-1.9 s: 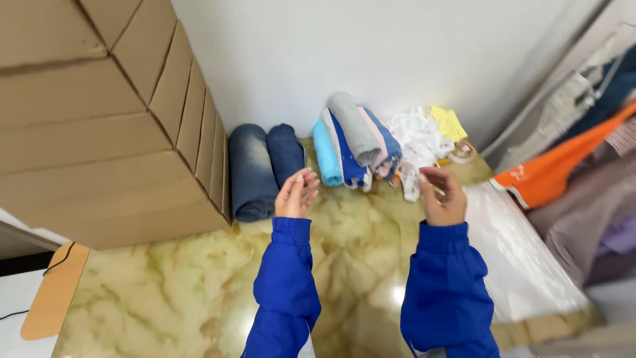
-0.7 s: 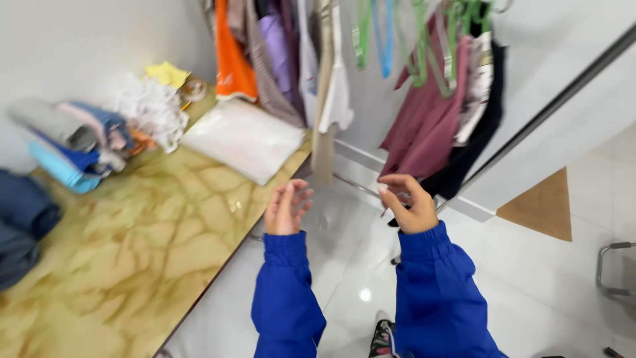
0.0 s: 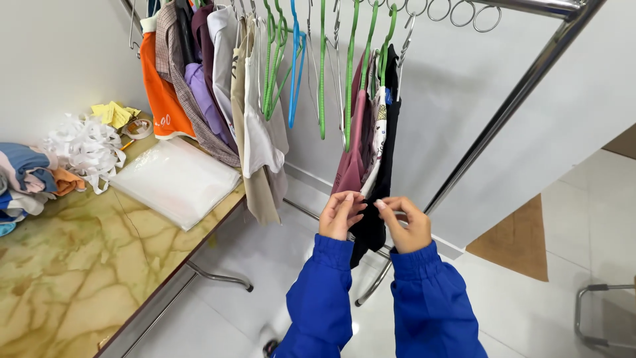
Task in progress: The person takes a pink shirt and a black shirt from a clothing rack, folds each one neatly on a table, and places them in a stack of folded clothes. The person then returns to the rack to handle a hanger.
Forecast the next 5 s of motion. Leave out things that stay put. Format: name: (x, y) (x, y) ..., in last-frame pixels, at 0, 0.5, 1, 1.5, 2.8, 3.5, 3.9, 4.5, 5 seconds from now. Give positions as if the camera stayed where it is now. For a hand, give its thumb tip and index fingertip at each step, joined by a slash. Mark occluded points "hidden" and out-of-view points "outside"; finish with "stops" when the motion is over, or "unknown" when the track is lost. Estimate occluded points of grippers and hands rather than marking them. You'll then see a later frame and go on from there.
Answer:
pink shirt: (353, 154) (361, 141) (367, 173) (365, 178) (294, 301) (163, 331) outside outside outside
left hand: (351, 195)/(355, 193) (366, 153)/(355, 133) (379, 123)/(367, 99) (384, 153)/(375, 157) (229, 252)/(218, 244) (78, 344)/(77, 317) outside outside outside
right hand: (378, 204)/(383, 214) (384, 155)/(386, 142) (381, 157)/(380, 151) (376, 176)/(382, 175) (274, 282)/(273, 278) outside/(125, 334) outside outside outside

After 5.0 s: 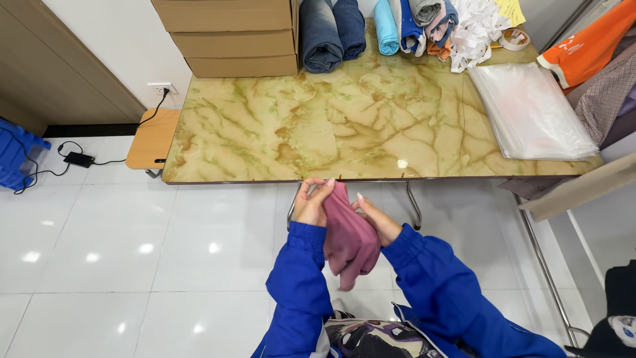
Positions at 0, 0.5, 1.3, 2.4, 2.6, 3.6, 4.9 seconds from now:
pink shirt: (348, 237) (362, 240) (361, 211) (378, 225) (392, 226) (395, 239) (383, 232)
left hand: (332, 180)/(322, 181) (357, 184)/(344, 185) (356, 180)/(333, 201) (363, 191)/(338, 182) (390, 206)/(374, 185) (334, 214)/(333, 203) (310, 175)/(308, 169)
right hand: (358, 196)/(345, 210) (367, 205)/(364, 205) (373, 203)/(377, 194) (392, 187)/(385, 183) (408, 182)/(403, 181) (446, 198)/(449, 194) (493, 191)/(486, 188)

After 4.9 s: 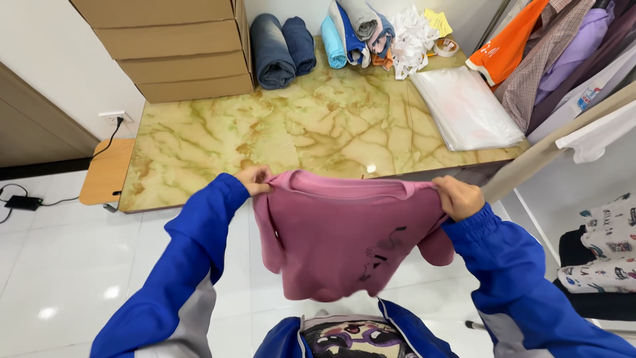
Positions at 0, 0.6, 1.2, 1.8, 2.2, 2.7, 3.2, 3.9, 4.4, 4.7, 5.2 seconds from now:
pink shirt: (348, 234) (366, 199) (342, 211) (358, 218) (353, 220) (355, 226) (357, 237) (359, 230) (375, 237) (361, 212) (368, 192)
left hand: (273, 189)/(271, 183) (287, 192)/(282, 185) (278, 186)/(270, 182) (273, 183)/(275, 182) (281, 202)/(259, 192) (346, 189)/(339, 190) (350, 198)/(358, 203) (355, 206)/(346, 183) (340, 199)/(350, 188) (348, 171)/(347, 160) (330, 163)/(337, 160)
right hand: (437, 182)/(432, 180) (438, 158)/(438, 154) (433, 162)/(435, 155) (438, 182)/(437, 189) (440, 217)/(467, 216) (386, 181)/(386, 192) (357, 208)/(351, 213) (362, 224)/(356, 184) (401, 218)/(375, 186) (412, 176)/(417, 167) (425, 158)/(420, 148)

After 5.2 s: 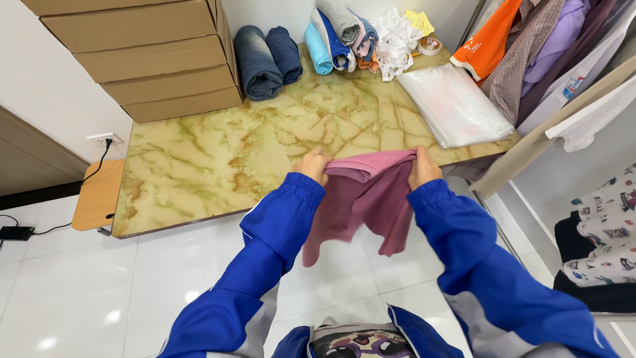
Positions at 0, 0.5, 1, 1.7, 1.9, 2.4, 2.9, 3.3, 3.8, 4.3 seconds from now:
pink shirt: (363, 199) (357, 205) (367, 205) (357, 168) (354, 151) (353, 140) (352, 160) (355, 166) (354, 154) (355, 155)
left hand: (322, 173)/(329, 169) (302, 186)/(316, 172) (327, 185)/(331, 175) (326, 145)/(324, 135) (322, 131)/(320, 120) (314, 87)/(314, 77) (315, 127)/(313, 123) (330, 139)/(327, 121) (331, 125)/(331, 126) (329, 123)/(331, 109)
right hand: (416, 161)/(411, 151) (394, 208)/(398, 185) (418, 198)/(413, 188) (408, 130)/(397, 127) (396, 107)/(386, 108) (380, 69)/(375, 75) (373, 129)/(372, 125) (369, 139)/(354, 122) (368, 129)/(360, 119) (372, 132)/(359, 117)

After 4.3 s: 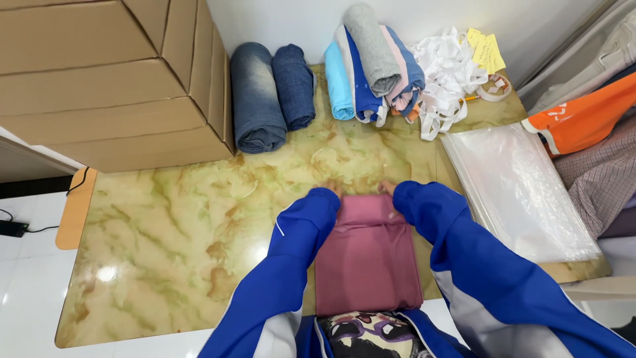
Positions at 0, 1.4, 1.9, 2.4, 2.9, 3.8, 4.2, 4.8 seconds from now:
pink shirt: (367, 254) (365, 231) (368, 228) (361, 229) (363, 231) (360, 229) (355, 225) (354, 223)
left hand: (338, 206)/(343, 183) (329, 178)/(334, 164) (336, 190)/(333, 170) (330, 195)/(322, 167) (318, 188)/(313, 168) (330, 207)/(338, 191) (324, 213)/(302, 185) (322, 210)/(300, 187)
right hand: (394, 219)/(381, 190) (385, 177)/(374, 160) (386, 189)/(386, 177) (384, 206)/(377, 178) (389, 208)/(384, 180) (386, 221)/(377, 189) (385, 217)/(376, 188) (383, 216)/(377, 187)

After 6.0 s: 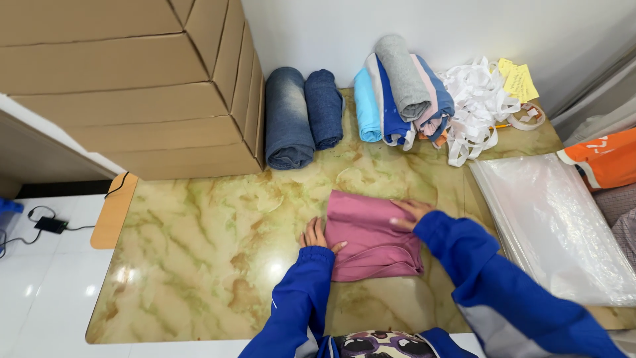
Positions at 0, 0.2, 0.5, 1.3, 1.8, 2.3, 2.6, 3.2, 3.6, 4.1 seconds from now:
pink shirt: (374, 237) (374, 239) (373, 242) (369, 228) (369, 230) (364, 234) (368, 232) (365, 235) (360, 231) (349, 219)
left hand: (347, 243)/(320, 216) (346, 254)/(324, 217) (331, 244)/(328, 223) (349, 238)/(341, 232) (336, 230)/(330, 226) (315, 212)/(322, 220) (332, 206)/(324, 218) (329, 221)/(326, 215) (297, 219)/(291, 223) (374, 211)/(354, 227)
right hand: (392, 221)/(391, 200) (391, 217)/(386, 197) (386, 231)/(380, 198) (390, 222)/(384, 196) (387, 235)/(381, 215) (388, 240)/(387, 231) (389, 244)/(384, 239) (393, 258)/(393, 222) (394, 254)/(392, 225) (370, 254)/(372, 226)

